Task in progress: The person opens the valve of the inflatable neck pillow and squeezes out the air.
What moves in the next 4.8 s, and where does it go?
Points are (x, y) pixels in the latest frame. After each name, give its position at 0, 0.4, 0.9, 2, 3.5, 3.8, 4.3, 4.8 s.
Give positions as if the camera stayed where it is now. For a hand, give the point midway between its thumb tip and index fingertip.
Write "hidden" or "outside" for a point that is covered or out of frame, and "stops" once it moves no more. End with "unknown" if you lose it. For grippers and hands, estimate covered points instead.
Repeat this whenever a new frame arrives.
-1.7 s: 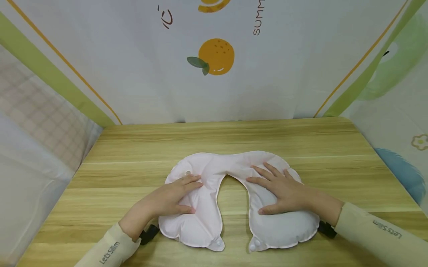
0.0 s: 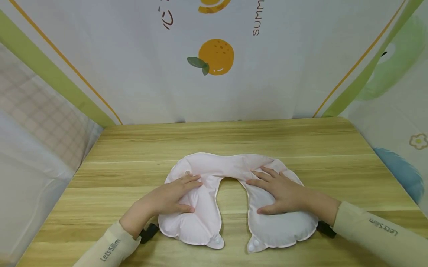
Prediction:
right hand: (248, 196) (248, 197) (248, 197) (261, 215) (262, 219) (260, 218) (271, 195) (273, 204)

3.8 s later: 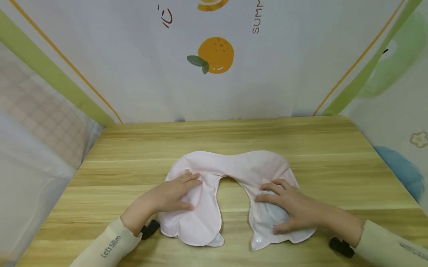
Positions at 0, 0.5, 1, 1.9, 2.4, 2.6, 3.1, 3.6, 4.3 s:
pink inflatable neck pillow: (234, 166) (236, 163) (238, 161) stops
left hand: (194, 193) (225, 186) (248, 194) (257, 188) (253, 185) (253, 185) (264, 193) (262, 196) (253, 194)
right hand: (260, 216) (271, 194) (273, 202) (269, 205) (266, 206) (266, 206) (279, 180) (274, 183) (280, 180)

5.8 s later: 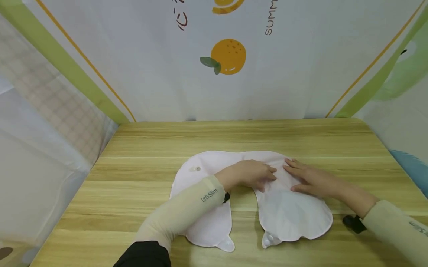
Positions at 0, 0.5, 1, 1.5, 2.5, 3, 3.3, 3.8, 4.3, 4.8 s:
pink inflatable neck pillow: (246, 156) (246, 155) (247, 155) (246, 155) (261, 172) (263, 176) (262, 175) (255, 171) stops
left hand: (268, 185) (265, 181) (261, 177) (258, 176) (260, 172) (262, 178) (259, 175) (251, 172) (246, 170) (248, 170)
right hand: (283, 178) (277, 176) (278, 177) (280, 177) (280, 176) (269, 176) unknown

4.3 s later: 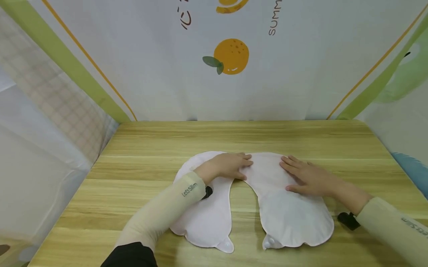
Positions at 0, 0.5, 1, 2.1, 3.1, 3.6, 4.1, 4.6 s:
pink inflatable neck pillow: (254, 169) (253, 171) (254, 173) (249, 168) (251, 169) (247, 168) stops
left hand: (247, 171) (250, 171) (248, 172) (240, 171) (242, 175) (235, 176) (225, 178) (228, 170)
right hand: (279, 176) (266, 176) (268, 177) (271, 176) (263, 175) (270, 176) (272, 176) (263, 169)

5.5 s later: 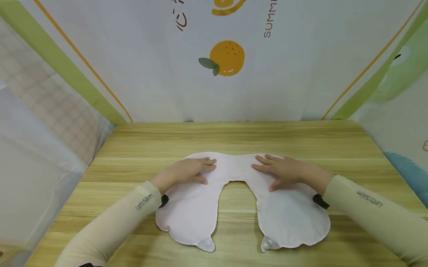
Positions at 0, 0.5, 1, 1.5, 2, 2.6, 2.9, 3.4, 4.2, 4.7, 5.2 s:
left hand: (208, 175) (201, 176) (193, 176) (192, 177) (213, 188) (192, 191) (180, 191) (178, 213) (172, 207) (179, 205) (172, 206)
right hand: (258, 178) (262, 179) (270, 179) (277, 179) (271, 184) (273, 183) (273, 184) (235, 179) (192, 212) (192, 198) (202, 180)

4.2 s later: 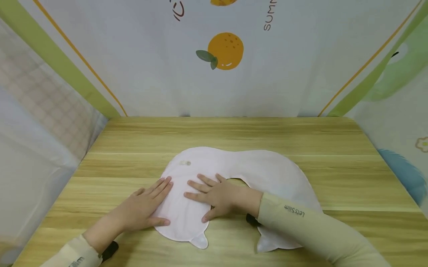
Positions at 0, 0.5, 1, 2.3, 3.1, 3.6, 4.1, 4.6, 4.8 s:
pink inflatable neck pillow: (235, 165) (236, 163) (240, 158) (241, 156) (237, 165) (237, 165) (241, 161) stops
left hand: (168, 203) (175, 201) (168, 202) (164, 192) (175, 192) (181, 195) (178, 192) (195, 175) (194, 175)
right hand: (188, 208) (188, 194) (199, 176) (202, 165) (180, 203) (185, 196) (202, 180) (198, 175) (202, 173)

